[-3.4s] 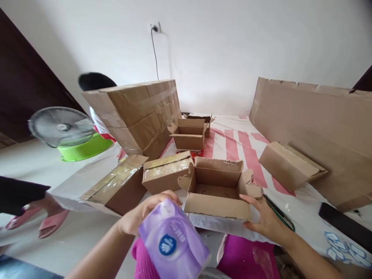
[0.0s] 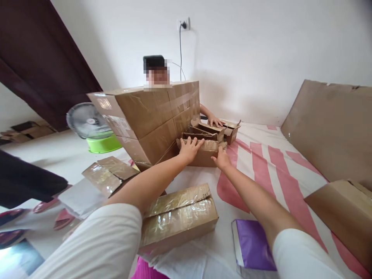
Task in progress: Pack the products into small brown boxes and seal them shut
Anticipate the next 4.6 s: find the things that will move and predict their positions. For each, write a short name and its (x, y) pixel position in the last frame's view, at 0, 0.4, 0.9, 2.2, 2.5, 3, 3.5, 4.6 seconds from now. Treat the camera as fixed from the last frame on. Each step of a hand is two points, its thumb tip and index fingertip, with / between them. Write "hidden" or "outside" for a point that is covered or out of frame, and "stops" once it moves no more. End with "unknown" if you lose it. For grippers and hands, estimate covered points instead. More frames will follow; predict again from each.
purple tissue pack: (253, 244) (256, 244) (199, 174) (207, 151) stops
small open brown box: (202, 152) (200, 150) (200, 147) (206, 134) stops
small taped brown box: (177, 219) (177, 219) (177, 219) (179, 222) (206, 237) (260, 266) (249, 261) (261, 271)
green utility knife: outside outside outside outside outside outside (251, 251) outside
left hand: (195, 153)/(203, 140) (193, 147)/(202, 140) (193, 146)/(203, 140) (137, 241)/(136, 221) (192, 259)/(193, 238) (227, 274)/(229, 250) (219, 242)/(213, 235) (224, 267)/(225, 249)

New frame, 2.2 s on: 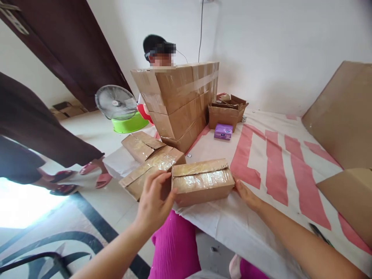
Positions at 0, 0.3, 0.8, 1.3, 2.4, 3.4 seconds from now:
small taped brown box: (202, 182) (224, 194) (269, 217) (259, 214) (270, 219) (265, 223)
green utility knife: (321, 235) (321, 235) (329, 248) (265, 200) (337, 254) hidden
left hand: (175, 186)/(174, 172) (214, 206)/(215, 192) (241, 218)/(244, 204) (235, 198)/(230, 194) (240, 212)/(241, 201) (249, 219)/(242, 206)
right hand: (236, 178)/(224, 171) (259, 235)/(245, 198) (330, 252)/(330, 244) (279, 206)/(261, 191) (339, 257)/(330, 238) (288, 233)/(286, 205)

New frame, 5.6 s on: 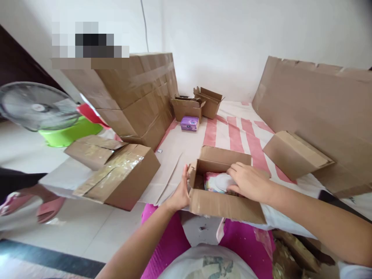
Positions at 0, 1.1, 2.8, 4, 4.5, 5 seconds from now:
small taped brown box: (224, 186) (198, 157) (200, 154) (177, 115) stops
pink and white wipes pack: (221, 183) (259, 176) (231, 169) (189, 138) (186, 133) (185, 134)
left hand: (201, 200)/(188, 166) (189, 174)/(181, 160) (222, 178)/(214, 167) (184, 144)/(178, 141) (182, 137)/(174, 133) (134, 193)/(101, 188)
right hand: (229, 186)/(229, 177) (261, 189)/(266, 162) (239, 171)/(239, 165) (193, 143)/(200, 138) (193, 144)/(199, 134) (196, 163)/(199, 154)

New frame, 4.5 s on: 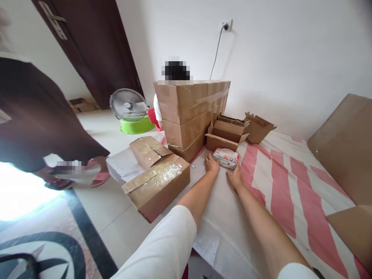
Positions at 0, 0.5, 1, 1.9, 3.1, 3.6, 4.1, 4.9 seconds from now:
small taped brown box: (159, 184) (159, 184) (217, 219) (270, 254) (264, 250) (273, 254) (265, 267) outside
green utility knife: outside outside outside outside outside (350, 270) outside outside
left hand: (218, 160)/(212, 153) (165, 211)/(146, 200) (193, 238)/(188, 195) (235, 245)/(241, 234) (234, 244)/(238, 233) (236, 237)/(234, 227) (218, 246)/(233, 255) (245, 228)/(258, 223)
right hand: (227, 171)/(236, 161) (226, 195)/(231, 185) (240, 227)/(245, 205) (348, 275)/(335, 257) (297, 249)/(275, 232) (336, 263)/(320, 239) (318, 236)/(307, 226) (337, 266)/(326, 268)

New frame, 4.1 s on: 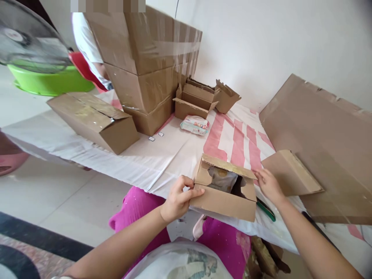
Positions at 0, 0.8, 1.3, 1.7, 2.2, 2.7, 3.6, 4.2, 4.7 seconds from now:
small taped brown box: (226, 188) (238, 191) (240, 189) (243, 185) (237, 182) (232, 181) (228, 188) (231, 185) (231, 181)
left hand: (190, 190)/(202, 192) (212, 174)/(221, 169) (216, 173)/(222, 163) (208, 188)/(210, 184) (209, 175)/(212, 163) (209, 175)/(213, 163) (194, 189)/(202, 189) (224, 188)/(217, 181) (215, 185)/(212, 158)
right hand: (256, 170)/(251, 167) (263, 180)/(258, 184) (278, 233)/(278, 227) (278, 206)/(276, 202) (253, 189)/(255, 181) (243, 192)/(246, 184) (235, 222)/(236, 210) (238, 197)/(235, 191) (248, 189)/(254, 166)

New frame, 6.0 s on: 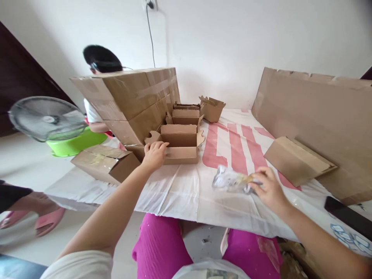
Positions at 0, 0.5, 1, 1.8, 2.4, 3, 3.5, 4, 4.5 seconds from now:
white and yellow packet: (232, 181) (236, 178) (235, 144) (169, 162) (172, 156) (176, 144) stops
left hand: (164, 153)/(168, 146) (221, 177)/(219, 164) (226, 149)/(219, 137) (164, 165)/(154, 161) (177, 164)/(169, 160) (183, 154)/(173, 149) (187, 163)/(187, 159) (148, 172)/(148, 166) (119, 183)/(103, 170)
right hand: (252, 180)/(251, 178) (246, 181)/(250, 171) (242, 150)/(245, 144) (198, 149)/(197, 148) (200, 149)/(201, 150) (231, 194)/(229, 194) (307, 236)/(303, 235) unknown

